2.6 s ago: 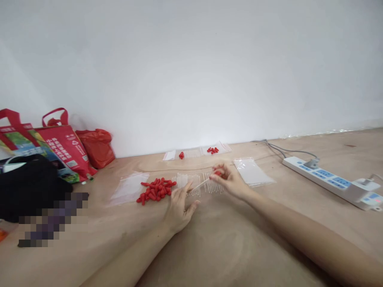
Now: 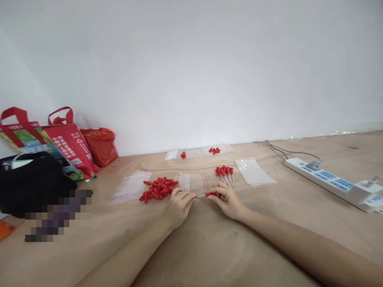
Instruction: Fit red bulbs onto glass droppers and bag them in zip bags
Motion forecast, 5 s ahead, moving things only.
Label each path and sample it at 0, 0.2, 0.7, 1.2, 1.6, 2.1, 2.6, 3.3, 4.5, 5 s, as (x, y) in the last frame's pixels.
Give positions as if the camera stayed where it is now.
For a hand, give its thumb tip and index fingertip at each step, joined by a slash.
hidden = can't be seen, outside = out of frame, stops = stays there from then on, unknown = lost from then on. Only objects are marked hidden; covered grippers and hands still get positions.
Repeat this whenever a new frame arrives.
red rubber bulb: (211, 194) (211, 197) (212, 201) (213, 205) (212, 206) (219, 179) (233, 166) hidden hidden hidden
glass dropper tube: (199, 196) (200, 198) (201, 201) (202, 204) (201, 206) (207, 189) (235, 179) hidden hidden hidden
red rubber bulb: hidden hidden hidden hidden hidden hidden hidden hidden (181, 184) (189, 191)
glass dropper tube: hidden hidden hidden hidden hidden hidden hidden hidden (207, 177) (202, 191)
left hand: (193, 199)/(199, 197) (194, 200)/(201, 197) (194, 204)/(203, 202) (195, 206)/(202, 205) (198, 207)/(203, 207) (198, 204)/(203, 191) (195, 201)/(198, 199) (175, 188)/(175, 183) (181, 187)/(182, 183) (191, 194)/(189, 190)
right hand: (210, 196)/(205, 195) (208, 201)/(204, 197) (209, 203)/(204, 204) (209, 209)/(206, 207) (207, 210)/(206, 209) (214, 180)/(212, 173) (230, 167)/(229, 162) (219, 180)/(222, 182) (215, 182)/(212, 182) (213, 194)/(208, 193)

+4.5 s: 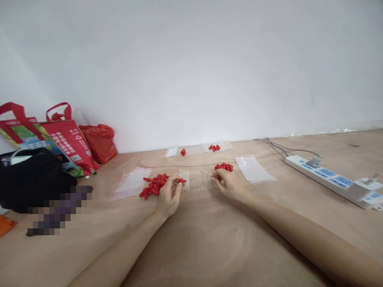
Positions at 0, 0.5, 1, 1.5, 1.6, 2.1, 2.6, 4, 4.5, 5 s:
red rubber bulb: (181, 181) (189, 188) (189, 189) (195, 199) (196, 199) (195, 199) (195, 199) (213, 167) (210, 169) (210, 169)
glass dropper tube: (207, 174) (202, 188) (203, 190) (206, 197) (206, 197) (206, 198) (205, 199) hidden (214, 180) (214, 180)
red rubber bulb: hidden hidden hidden hidden hidden hidden hidden (175, 182) (189, 194) (192, 195)
glass dropper tube: hidden hidden hidden hidden hidden hidden hidden hidden (211, 185) (205, 193)
left hand: (181, 184)/(182, 180) (191, 190)/(189, 186) (192, 191)/(195, 187) (198, 200)/(199, 201) (198, 200)/(200, 201) (199, 201)/(199, 203) (198, 199)/(200, 201) (178, 181)/(180, 181) (193, 194)/(194, 186) (195, 195)/(198, 193)
right hand: (215, 179)/(211, 179) (212, 191)/(208, 190) (211, 194)/(207, 192) (212, 198)/(210, 199) (212, 197)/(210, 199) (211, 199)/(211, 203) (208, 201)/(209, 205) (213, 177)/(213, 177) (219, 191)/(213, 184) (215, 198)/(206, 194)

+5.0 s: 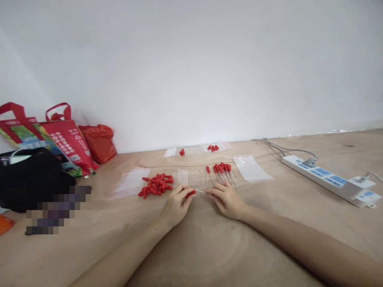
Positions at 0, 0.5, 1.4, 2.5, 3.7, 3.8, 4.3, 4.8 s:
red rubber bulb: (190, 194) (193, 197) (192, 202) hidden hidden hidden hidden hidden
glass dropper tube: (203, 192) (203, 197) (204, 200) hidden hidden hidden hidden hidden
left hand: (193, 194)/(196, 192) (194, 198)/(197, 199) (197, 202)/(199, 205) (177, 187)/(174, 182) (169, 189)/(173, 187) (170, 187)/(173, 186) (183, 196)/(181, 194) (185, 195)/(189, 191)
right hand: (212, 197)/(204, 193) (211, 201)/(202, 197) (214, 200)/(202, 199) (212, 166)/(216, 172) (207, 175)/(208, 178) (208, 174)/(208, 178) (207, 187)/(206, 190) (203, 192)/(197, 190)

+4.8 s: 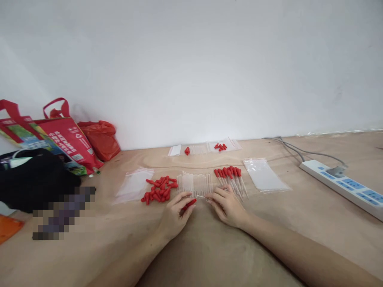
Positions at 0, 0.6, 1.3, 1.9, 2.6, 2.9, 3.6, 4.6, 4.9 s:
red rubber bulb: (189, 205) (193, 202) (199, 209) (198, 212) (227, 172) hidden hidden hidden hidden
glass dropper tube: (206, 199) (207, 200) (210, 208) (209, 211) hidden hidden hidden hidden hidden
red rubber bulb: hidden hidden hidden (175, 203) (180, 207) (182, 206) (195, 206) (200, 199) (200, 202)
left hand: (192, 205)/(196, 200) (196, 203)/(200, 201) (201, 209)/(202, 212) (202, 213)/(204, 215) (182, 208)/(185, 202) (183, 204)/(182, 207) (196, 208)/(200, 203) (201, 201)/(205, 202) (202, 204)/(205, 205)
right hand: (211, 202)/(205, 199) (214, 205)/(208, 202) (215, 209)/(208, 207) (211, 210)/(209, 215) (225, 173)/(227, 175) (225, 177)/(226, 176) (212, 180)/(214, 180) (219, 205)/(213, 202) (217, 208)/(212, 205)

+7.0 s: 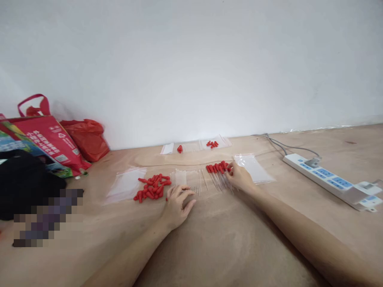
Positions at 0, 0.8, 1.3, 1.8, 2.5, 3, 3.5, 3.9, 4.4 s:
red rubber bulb: (168, 199) (170, 196) (179, 194) (194, 195) (194, 202) (194, 208) (194, 208) (206, 171) (227, 168)
glass dropper tube: hidden hidden (204, 176) (205, 196) (204, 201) (205, 205) (203, 206) (216, 179) (230, 180)
left hand: (192, 200)/(195, 196) (173, 196)/(171, 192) (180, 196)/(179, 193) (194, 197)/(198, 196) (197, 202)/(198, 205) (199, 208)/(199, 210) (198, 208)/(198, 211) (192, 199)/(192, 187) (194, 201)/(195, 200)
right hand: (227, 173)/(228, 169) (205, 175)/(208, 177) (207, 179)/(208, 180) (210, 199)/(205, 198) (210, 201)/(203, 201) (210, 205)/(207, 207) (205, 205)/(204, 210) (218, 181)/(214, 182) (224, 172)/(225, 169)

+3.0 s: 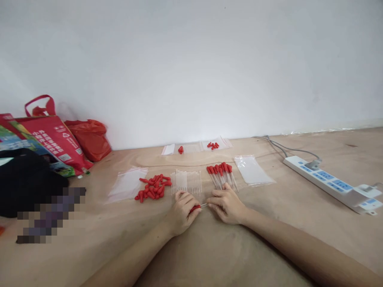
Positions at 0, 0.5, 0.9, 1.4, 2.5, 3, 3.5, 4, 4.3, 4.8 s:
red rubber bulb: (195, 208) (195, 208) (207, 171) (228, 169) hidden hidden hidden hidden hidden hidden
glass dropper tube: (206, 205) (204, 207) (217, 180) (230, 182) hidden hidden hidden hidden hidden hidden
glass dropper tube: hidden hidden hidden hidden (199, 179) (213, 190) (206, 196) (207, 201) stops
left hand: (200, 208)/(200, 210) (199, 208)/(199, 211) (193, 199)/(193, 187) (195, 201)/(196, 201) (163, 182)/(161, 185) (197, 199)/(200, 194) (197, 197)/(199, 196) (199, 201)/(201, 205) stops
right hand: (211, 205)/(207, 207) (206, 205)/(204, 210) (219, 182)/(214, 182) (225, 173)/(226, 171) (200, 177)/(204, 181) (219, 196)/(213, 192) (213, 200)/(206, 195) (213, 200)/(206, 199) (211, 200)/(207, 202) (208, 202)/(207, 205)

